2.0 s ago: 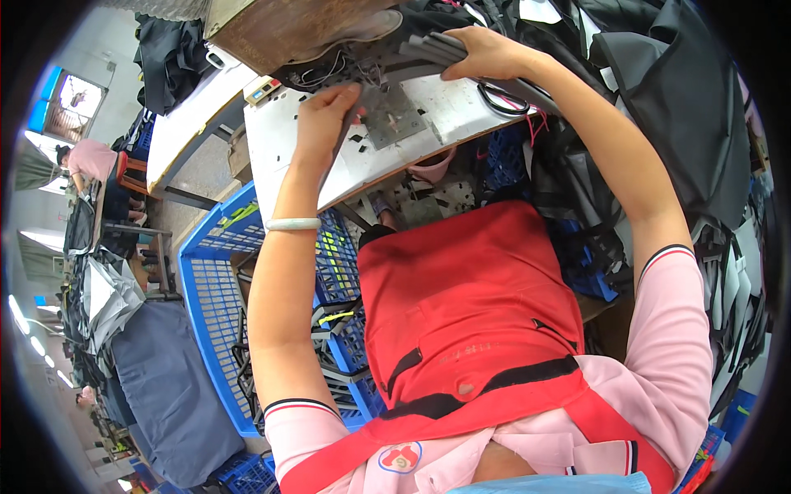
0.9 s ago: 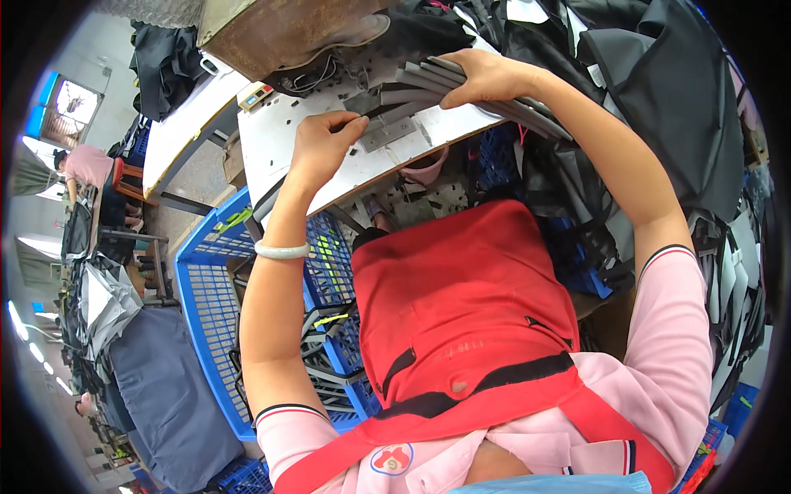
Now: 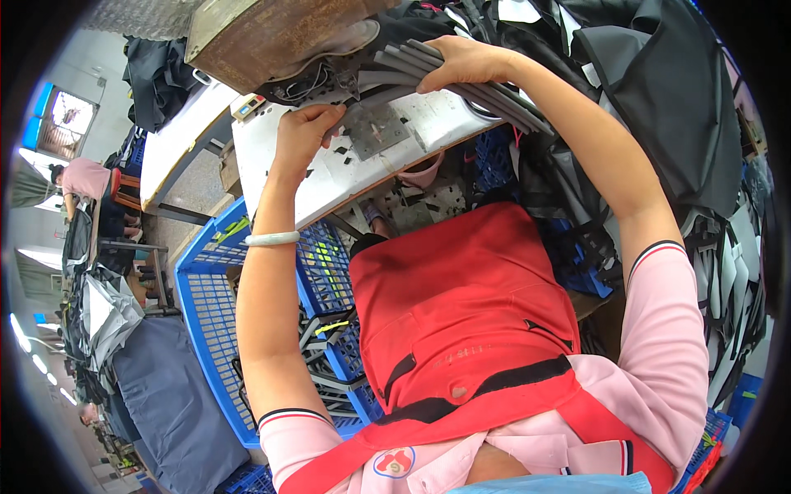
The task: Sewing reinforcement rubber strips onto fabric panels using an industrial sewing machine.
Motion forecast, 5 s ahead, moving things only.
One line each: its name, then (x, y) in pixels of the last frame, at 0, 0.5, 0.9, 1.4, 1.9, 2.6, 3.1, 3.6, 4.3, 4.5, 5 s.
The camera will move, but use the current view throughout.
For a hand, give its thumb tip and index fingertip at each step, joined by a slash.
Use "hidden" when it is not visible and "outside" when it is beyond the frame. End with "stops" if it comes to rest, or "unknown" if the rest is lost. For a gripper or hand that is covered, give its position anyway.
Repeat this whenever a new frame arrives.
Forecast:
black-handled scissors: (480, 109) (480, 109) (480, 109) (480, 109) (457, 100) (419, 213) (456, 100) (463, 85) (467, 94) stops
bundle of gray rubber strips: (457, 80) (526, 182) (625, 335) hidden hidden hidden hidden hidden hidden hidden hidden
chain of gray and black strips: (290, 146) (301, 196) (286, 203) (290, 217) (290, 221) (323, 254) (296, 228) (274, 175) (445, 186) (389, 207) (367, 254)
left hand: (342, 109)/(345, 119) (318, 157)/(315, 161) (315, 155)/(309, 154) (321, 161)/(318, 160) (326, 163)/(321, 161) (371, 196)/(372, 194) (352, 167)/(347, 163) (341, 105)/(337, 102) (439, 173)/(439, 170) (386, 191)/(389, 215) (395, 225)/(398, 238)
right hand: (422, 92)/(421, 73) (510, 197)/(497, 161) (614, 326)/(612, 298) (488, 187)/(478, 177) (478, 122)/(479, 107) (422, 239)/(430, 216) (470, 114)/(472, 94) (480, 93)/(478, 90) (408, 194)/(408, 203) (475, 140)/(452, 150) (434, 251)/(418, 221)

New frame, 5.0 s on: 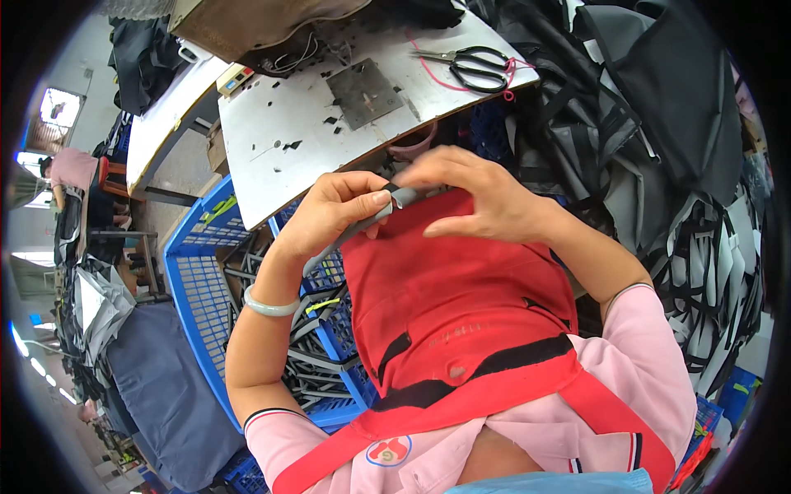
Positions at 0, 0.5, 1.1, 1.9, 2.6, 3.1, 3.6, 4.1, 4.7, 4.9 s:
chain of gray and black strips: (358, 225) (297, 177) (290, 136) (316, 114) (303, 140) (323, 111) (364, 187) (272, 190) (271, 154) (274, 145)
bundle of gray rubber strips: hidden hidden hidden hidden hidden (439, 47) (465, 143) (470, 102) (452, 53) (453, 42)
left hand: (388, 193)/(391, 207) (372, 143)/(369, 141) (350, 84)/(348, 88) (333, 77)/(335, 78) (352, 84)/(352, 88) (345, 73)/(347, 74) (412, 118)/(412, 124) (361, 138)/(356, 137) (350, 84)/(350, 87) (347, 76)/(348, 79)
right hand: (429, 222)/(412, 189) (422, 132)/(421, 111) (394, 81)/(384, 60) (394, 71)/(382, 46) (397, 80)/(389, 58) (397, 69)/(388, 47) (399, 193)/(399, 189) (420, 138)/(413, 102) (405, 82)/(391, 44) (401, 72)/(388, 35)

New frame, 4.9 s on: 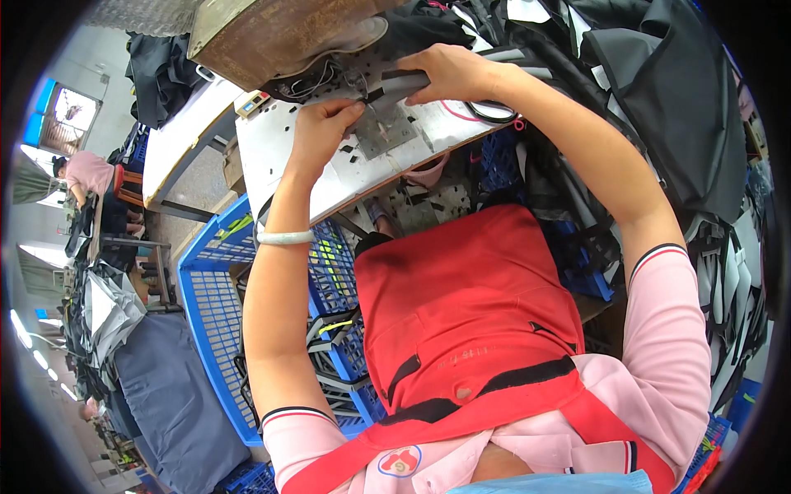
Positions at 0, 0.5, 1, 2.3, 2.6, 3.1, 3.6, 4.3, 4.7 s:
chain of gray and black strips: (290, 173) (351, 204) (349, 226) (306, 158) (315, 151) (362, 201) (338, 224) (293, 175) (309, 152)
bundle of gray rubber strips: (463, 72) (460, 156) (483, 129) (457, 77) (458, 70) (466, 145) (475, 128) (468, 81) (459, 68)
left hand: (361, 106)/(362, 109) (377, 132)/(370, 132) (386, 173)/(393, 192) (359, 112)/(357, 116) (358, 106)/(359, 108) (377, 132)/(374, 138) (375, 176)/(380, 192) (361, 115)/(359, 119) (346, 102)/(351, 104)
right hand: (413, 103)/(400, 65) (404, 183)/(395, 167) (444, 163)/(433, 124) (422, 100)/(415, 58) (420, 90)/(414, 57) (420, 179)/(409, 157) (446, 153)/(426, 114) (433, 101)/(428, 51) (427, 84)/(420, 45)

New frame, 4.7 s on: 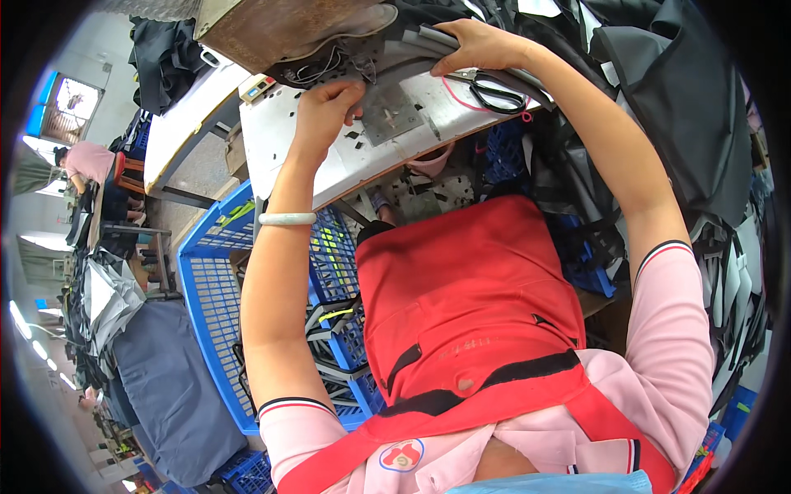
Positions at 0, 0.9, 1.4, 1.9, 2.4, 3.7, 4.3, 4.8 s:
black-handled scissors: (492, 91) (492, 91) (492, 91) (492, 91) (492, 91) (481, 83) (408, 187) (386, 182)
chain of gray and black strips: (315, 136) (351, 206) (290, 173) (316, 128) (284, 142) (291, 201) (293, 198) (286, 209)
bundle of gray rubber strips: (470, 57) (490, 123) (484, 75) (478, 60) (498, 89) hidden hidden hidden
left hand: (355, 87)/(359, 89) (378, 172)/(381, 179) (364, 110)/(361, 114) (356, 96)/(355, 102) (315, 90)/(318, 91) (336, 142)/(333, 144) (339, 148)/(341, 150) (343, 152)/(346, 155)
right hand: (437, 72)/(430, 34) (473, 137)/(453, 89) (455, 94)/(449, 44) (446, 79)/(440, 38) (459, 82)/(459, 72) (508, 91)/(497, 77) (408, 220)/(420, 194) (385, 207)/(401, 193)

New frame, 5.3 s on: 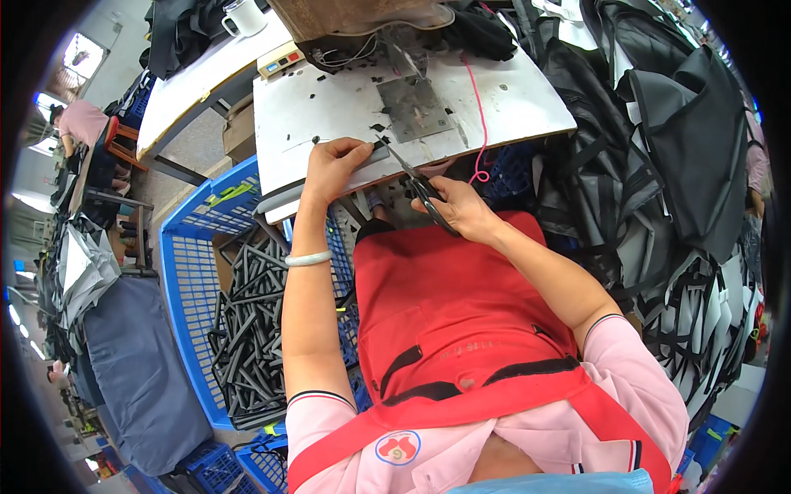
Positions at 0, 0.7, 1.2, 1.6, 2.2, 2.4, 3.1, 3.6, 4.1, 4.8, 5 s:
black-handled scissors: (420, 186) (476, 122) (521, 95) (548, 110) stops
chain of gray and black strips: (297, 190) (299, 187) (291, 139) (308, 151) (429, 213) (391, 260) (310, 202) (316, 157) (317, 142) (441, 176) (385, 202)
left hand: (367, 148)/(367, 150) (370, 148)/(366, 150) (386, 82)/(378, 80) (407, 105)/(399, 106) (426, 210)/(422, 217) (430, 233)/(434, 237) (421, 180)/(413, 172) (410, 107)/(402, 109) (407, 92)/(402, 96) (469, 124)/(459, 124) (464, 122)/(455, 131)
right hand: (415, 203)/(422, 201) (483, 147)/(488, 129) (515, 104)/(513, 98) (505, 121)/(504, 113) (506, 170)/(485, 170) (492, 229)/(493, 238) (476, 182)/(477, 160) (465, 113)/(463, 90) (457, 99)/(458, 76) (405, 228)/(386, 218) (419, 205)/(400, 198)

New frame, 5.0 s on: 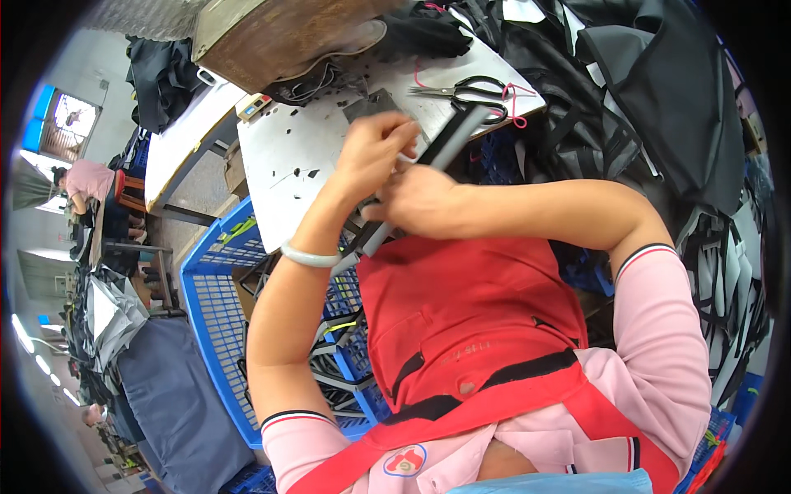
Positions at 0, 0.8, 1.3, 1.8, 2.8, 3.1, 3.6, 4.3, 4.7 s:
chain of gray and black strips: (358, 220) (300, 162) (311, 142) (401, 176) (327, 152) (326, 134) (402, 179) (295, 189) (316, 150)
bundle of gray rubber strips: (435, 158) (464, 81) (445, 65) (445, 169) (449, 81) (439, 69) (449, 171) (465, 93) (464, 78)
left hand: (416, 129)/(413, 139) (355, 123)/(356, 132) (344, 108)/(350, 117) (415, 134)/(415, 142) (372, 115)/(371, 120) (361, 103)/(363, 106) (423, 126)/(419, 136) (369, 134)/(365, 134) (361, 112)/(362, 117)
right hand: (393, 216)/(376, 212) (433, 103)/(420, 79) (421, 87)/(409, 65) (391, 229)/(386, 221) (429, 104)/(423, 62) (421, 91)/(415, 48) (393, 222)/(388, 218) (444, 116)/(432, 79) (435, 97)/(426, 64)

